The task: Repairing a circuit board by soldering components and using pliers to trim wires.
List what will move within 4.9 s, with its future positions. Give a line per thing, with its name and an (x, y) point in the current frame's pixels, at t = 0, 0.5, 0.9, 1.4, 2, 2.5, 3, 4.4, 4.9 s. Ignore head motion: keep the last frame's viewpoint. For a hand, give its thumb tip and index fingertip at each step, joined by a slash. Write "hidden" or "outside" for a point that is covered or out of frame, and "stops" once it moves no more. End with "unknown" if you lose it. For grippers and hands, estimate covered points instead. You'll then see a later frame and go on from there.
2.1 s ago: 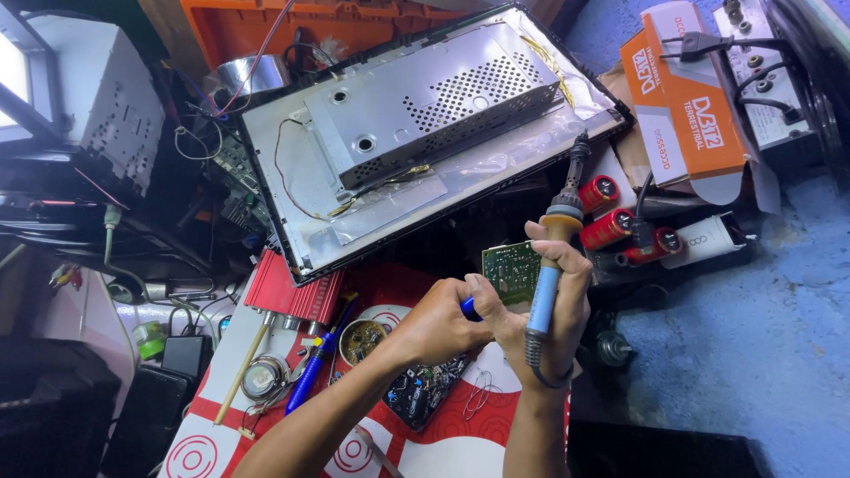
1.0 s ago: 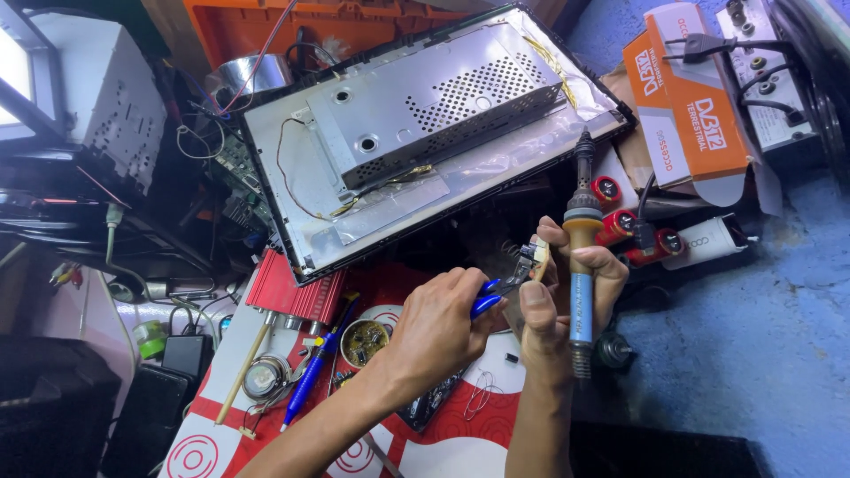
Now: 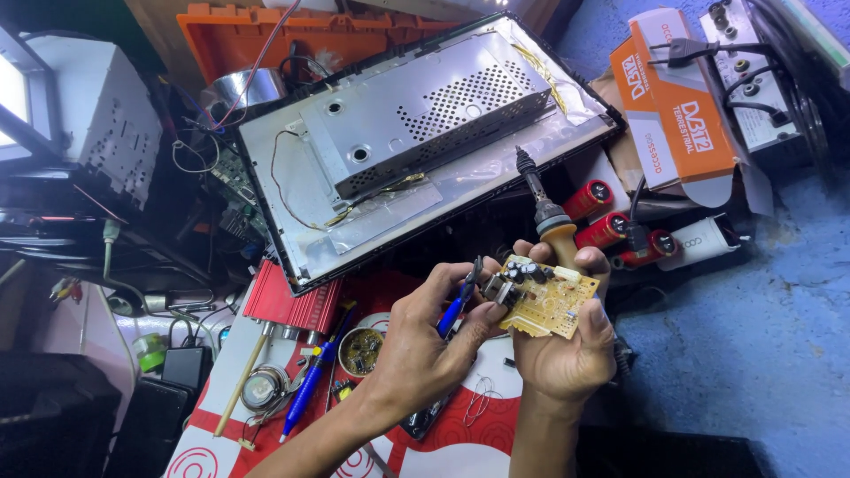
small green and tan circuit board: (545, 297) (541, 297) (529, 298) (509, 304) (506, 305) (474, 285) (483, 274) stops
soldering iron with blue and orange handle: (559, 239) (559, 239) (557, 240) (527, 244) (528, 245) (545, 246) (575, 247) (556, 246) (560, 248)
blue-handled cutting pliers: (461, 299) (464, 303) (461, 301) (453, 299) (451, 297) (424, 251) (426, 258) (428, 256) (423, 249)
left hand: (498, 309)/(491, 273) (491, 309)/(490, 277) (487, 302)/(488, 276) (480, 294)/(477, 278) (477, 290)/(472, 279) (471, 260)/(478, 263) (435, 250)/(479, 262) (472, 304)/(486, 273) (454, 283)/(471, 268)
right hand: (593, 307)/(583, 263) (581, 304)/(578, 258) (562, 308)/(572, 257) (539, 306)/(541, 261) (527, 308)/(540, 262) (498, 284)/(543, 265) (507, 272)/(565, 270) (503, 269)/(550, 258) (509, 272)/(558, 262)

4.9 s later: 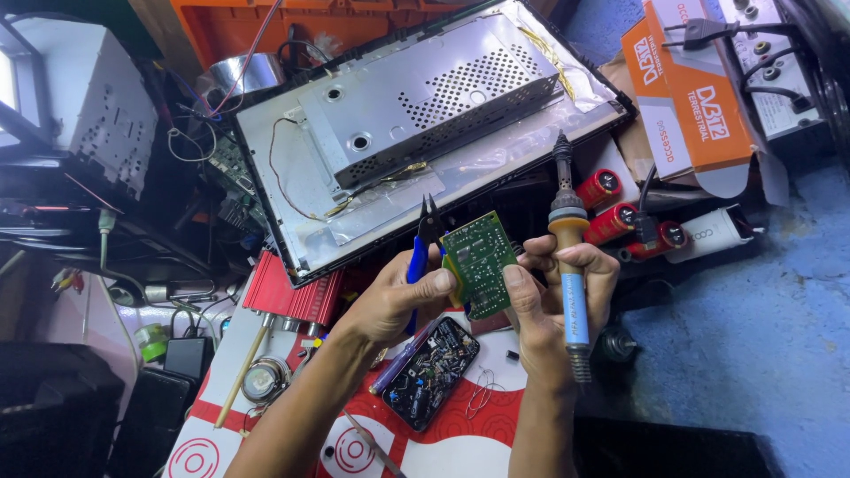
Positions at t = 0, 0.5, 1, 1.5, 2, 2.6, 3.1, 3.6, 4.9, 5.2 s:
small green and tan circuit board: (482, 266) (485, 266) (486, 270) (483, 276) (484, 277) (482, 278) stops
soldering iron with blue and orange handle: (568, 242) (581, 245) (565, 241) (552, 239) stops
blue-handled cutting pliers: (426, 242) (430, 242) (428, 250) (423, 259) (423, 261) (424, 263) (428, 271) (430, 277) stops
left hand: (458, 277)/(475, 261) (467, 283)/(486, 257) (465, 295)/(484, 248) (458, 301)/(484, 251) (455, 307)/(479, 257) (453, 304)/(481, 255) (458, 315)/(483, 256) (464, 323)/(488, 257) stops
right hand: (515, 266)/(566, 256) (519, 267)/(573, 263) (512, 265)/(559, 258) (498, 276)/(538, 260) (499, 280)/(541, 260) (497, 278)/(542, 257) (497, 280)/(539, 258) (503, 280)/(544, 257) (504, 281)/(542, 259) (502, 279)/(538, 261)

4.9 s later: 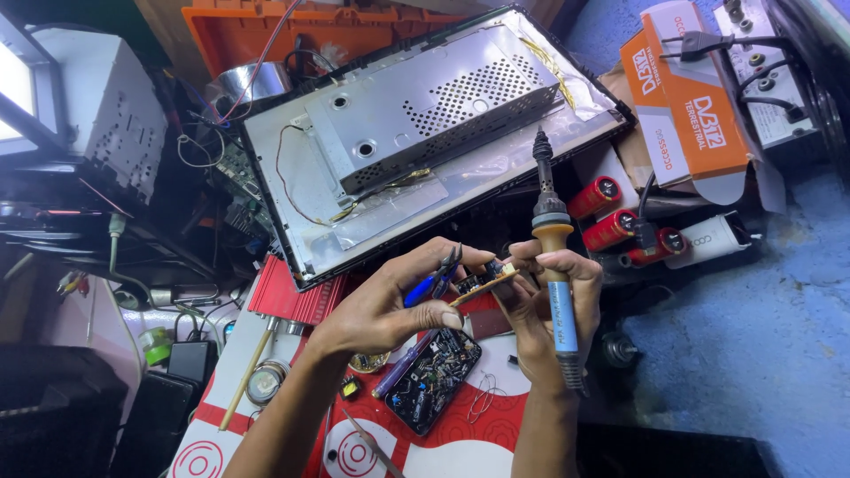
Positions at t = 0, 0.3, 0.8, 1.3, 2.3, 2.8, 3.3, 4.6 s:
small green and tan circuit board: (483, 284) (482, 284) (478, 278) (495, 269) (481, 276) (466, 282) (476, 275) (477, 281)
soldering iron with blue and orange handle: (554, 244) (551, 245) (550, 243) (580, 246) (568, 247) (554, 250) (553, 252) (567, 254)
blue-handled cutting pliers: (437, 279) (434, 278) (432, 271) (425, 279) (436, 374) stops
left hand: (466, 322)/(489, 255) (462, 322)/(483, 259) (456, 306)/(482, 253) (457, 296)/(443, 272) (447, 327)/(433, 308) (434, 260)/(469, 272) (441, 271)/(456, 285) (438, 277)/(475, 262)
right hand: (506, 281)/(543, 260) (504, 280)/(539, 262) (497, 277)/(538, 254) (517, 276)/(572, 261) (504, 287)/(561, 266) (489, 291)/(545, 270) (483, 292)/(540, 275) (496, 286)/(555, 275)

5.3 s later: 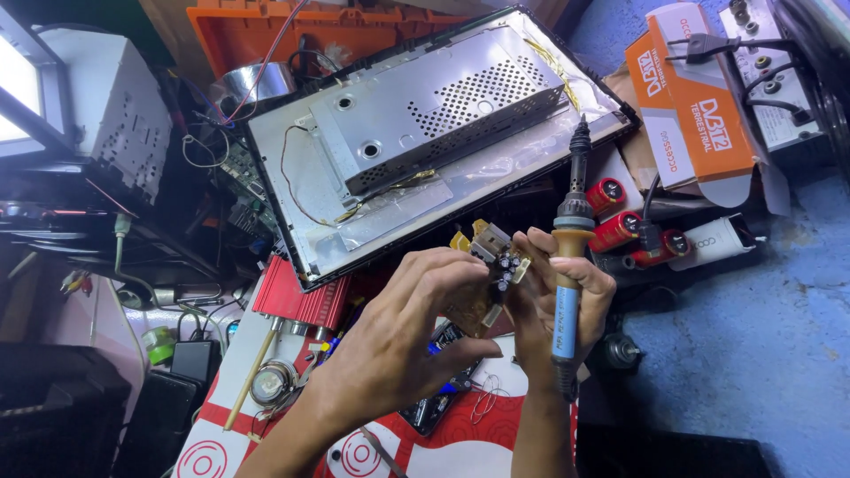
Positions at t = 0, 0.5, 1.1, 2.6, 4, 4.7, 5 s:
small green and tan circuit board: (487, 275) (489, 277) (493, 280) (442, 296) (417, 298) (403, 303) (398, 303)
soldering iron with blue and orange handle: (570, 248) (567, 251) (584, 254) (520, 338) (488, 378) (457, 392) (457, 388)
left hand: (497, 350)/(483, 271) (505, 345)/(495, 274) (465, 289)/(492, 253) (406, 270)/(443, 294) (377, 266)/(416, 285) (375, 273)/(396, 294) (361, 274)/(396, 298)
right hand: (505, 284)/(558, 270) (508, 284)/(560, 273) (506, 281)/(569, 273) (524, 356)/(530, 343) (493, 384)/(503, 375) (454, 403)/(468, 396) (453, 399)/(467, 394)

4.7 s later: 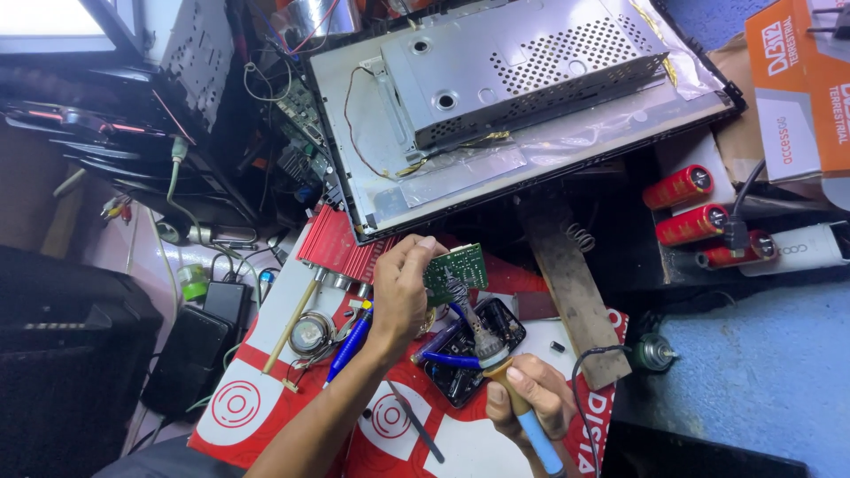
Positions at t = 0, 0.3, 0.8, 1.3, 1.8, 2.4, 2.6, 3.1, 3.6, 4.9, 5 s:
soldering iron with blue and orange handle: (502, 373) (503, 369) (491, 372) (496, 375) (496, 367) (489, 374) (499, 369) (485, 377) (486, 376) (490, 371) (492, 371)
right hand: (497, 385)/(513, 379) (498, 380)/(514, 377) (484, 383)/(501, 381) (489, 389)/(506, 384) (489, 377)/(501, 378) (481, 384)/(495, 383) (495, 379)/(507, 378) (474, 382)/(483, 384) (476, 385)/(485, 384) (480, 378)/(489, 380) (483, 379)/(491, 381)

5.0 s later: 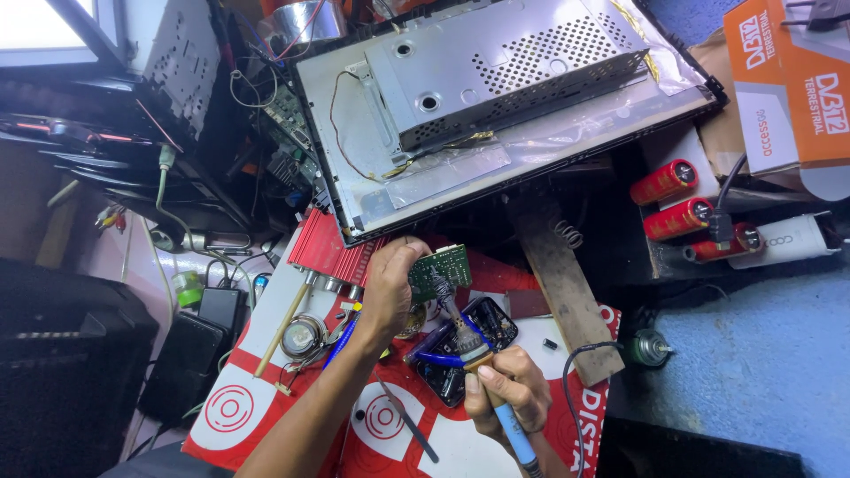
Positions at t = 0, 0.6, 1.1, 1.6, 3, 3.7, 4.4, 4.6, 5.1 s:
small green and tan circuit board: (438, 272) (437, 273) (438, 274) (438, 274) (442, 270) (477, 267) (501, 283) (493, 279) (494, 270)
soldering iron with blue and orange handle: (482, 368) (485, 366) (485, 367) (486, 367) (494, 364) (536, 321) (552, 318) (550, 315) (572, 276)
left hand: (416, 246)/(428, 264) (417, 246)/(429, 263) (416, 248)/(426, 267) (415, 247)/(423, 268) (419, 236)/(427, 262) (456, 251)/(469, 263) (478, 281)/(491, 277) (474, 283)/(485, 273) (467, 275)/(479, 277)
right hand: (474, 376)/(481, 377) (478, 373)/(485, 377) (478, 377)/(486, 378) (478, 376)/(486, 379) (487, 371)/(495, 374) (500, 341)/(513, 331) (497, 317)/(525, 325) (498, 313)/(526, 318) (528, 277)/(550, 279)

